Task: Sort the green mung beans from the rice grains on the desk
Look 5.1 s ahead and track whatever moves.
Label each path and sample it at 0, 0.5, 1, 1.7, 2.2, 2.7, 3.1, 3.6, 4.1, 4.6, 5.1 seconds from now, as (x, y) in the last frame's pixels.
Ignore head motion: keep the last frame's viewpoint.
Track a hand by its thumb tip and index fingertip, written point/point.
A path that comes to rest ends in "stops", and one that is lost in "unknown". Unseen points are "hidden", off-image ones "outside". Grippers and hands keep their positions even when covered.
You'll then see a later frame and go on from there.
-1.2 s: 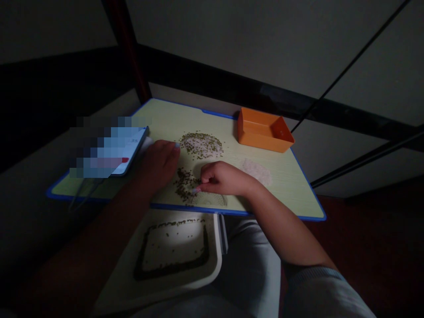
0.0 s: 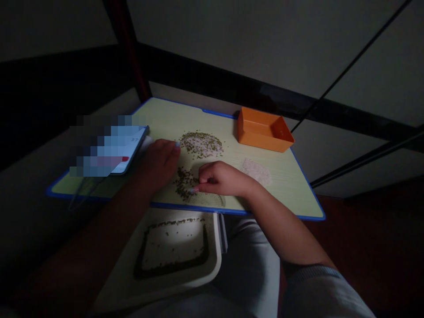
clear plastic protractor: (207, 198) (205, 198) (211, 194) (210, 190) (210, 194) (212, 194) (211, 194) (208, 194) (208, 193) stops
right hand: (192, 192)/(212, 189) (191, 191)/(210, 189) (198, 185)/(215, 184) (196, 181)/(213, 182) (198, 186)/(214, 185) (197, 187)/(217, 186) (200, 188)/(216, 186) (196, 188)/(214, 186) (196, 184)/(213, 184) stops

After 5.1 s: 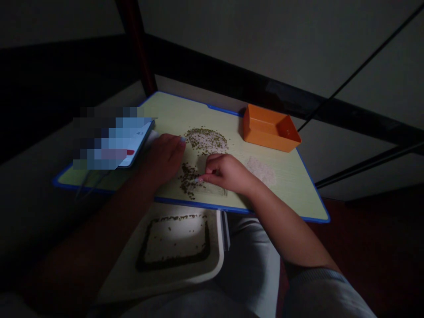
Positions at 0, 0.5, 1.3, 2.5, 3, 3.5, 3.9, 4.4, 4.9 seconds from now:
clear plastic protractor: (211, 187) (210, 188) (210, 190) (210, 194) (209, 192) (208, 194) (210, 196) (206, 195) (213, 183)
right hand: (197, 180)/(214, 181) (197, 180)/(214, 181) (196, 182)/(213, 183) (197, 187)/(216, 187) (197, 185)/(216, 186) (194, 188)/(215, 188) (195, 190)/(216, 188) (194, 187)/(213, 188) (203, 171)/(213, 178)

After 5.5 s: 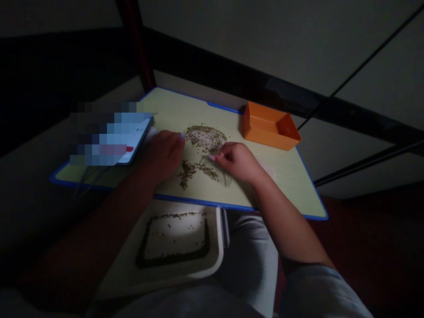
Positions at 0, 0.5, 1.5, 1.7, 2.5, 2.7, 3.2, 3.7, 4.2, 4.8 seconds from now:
clear plastic protractor: (219, 170) (220, 171) (229, 163) (224, 165) (217, 178) (218, 180) stops
left hand: (181, 138)/(185, 147) (181, 138)/(185, 146) (183, 138)/(186, 148) (182, 137)/(185, 146) (182, 137)/(184, 148) (182, 137)/(184, 148) (182, 137)/(184, 148) (185, 139)/(183, 127) (189, 143)/(185, 132) (181, 144)/(181, 140)
right hand: (211, 158)/(220, 167) (210, 160)/(222, 169) (226, 151)/(231, 158) (220, 154)/(228, 162) (203, 167)/(217, 175) (201, 170)/(218, 178) (203, 174)/(218, 181) (203, 172)/(218, 178) stops

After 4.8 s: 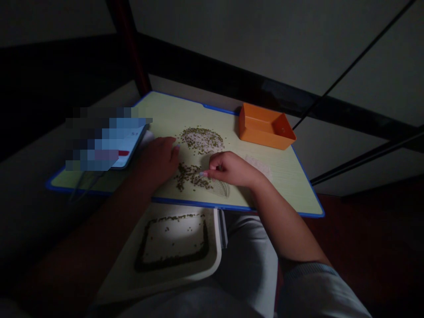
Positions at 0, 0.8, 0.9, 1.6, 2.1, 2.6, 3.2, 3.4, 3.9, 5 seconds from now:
clear plastic protractor: (213, 184) (213, 185) (212, 185) (205, 193) (223, 180) (229, 179) (227, 180) (228, 181) (232, 183) (230, 184)
right hand: (199, 175)/(217, 178) (200, 176)/(217, 179) (199, 176)/(216, 179) (194, 186)/(210, 183) (210, 173)/(223, 176) (218, 175)/(228, 176) (216, 174)/(225, 177) (215, 175)/(225, 178) (221, 178)/(228, 180) (217, 178)/(227, 181)

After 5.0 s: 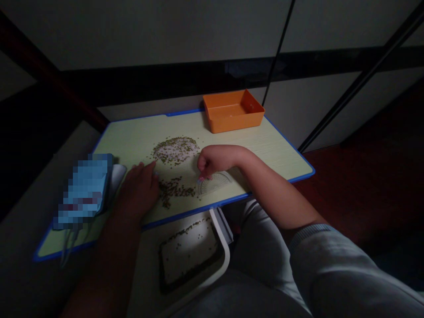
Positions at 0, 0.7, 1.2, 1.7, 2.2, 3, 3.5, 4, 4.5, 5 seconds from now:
clear plastic protractor: (215, 182) (210, 183) (212, 185) (216, 184) (214, 183) (214, 193) (210, 193) (209, 193) (208, 192) (211, 189)
right hand: (200, 181)/(210, 180) (196, 181)/(207, 180) (199, 184)/(208, 182) (202, 187)/(211, 184) (202, 181)/(210, 181) (199, 191)/(208, 190) (196, 192)/(208, 191) (196, 190)/(208, 190) (194, 190)/(206, 189) (200, 184)/(210, 184)

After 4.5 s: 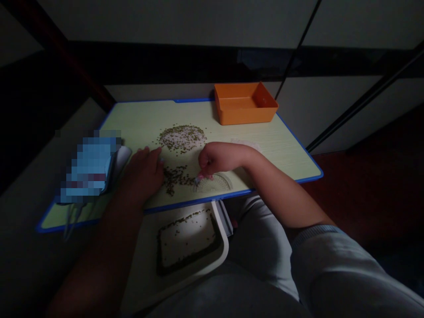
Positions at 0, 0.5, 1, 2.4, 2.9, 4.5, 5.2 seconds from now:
clear plastic protractor: (213, 183) (216, 181) (220, 175) (221, 172) (225, 171) (239, 153) (214, 173)
right hand: (198, 179)/(211, 179) (205, 174)/(215, 176) (210, 168)/(217, 171) (212, 165)/(220, 168) (216, 166)/(223, 167) (223, 143)/(227, 137) (203, 168)/(215, 170)

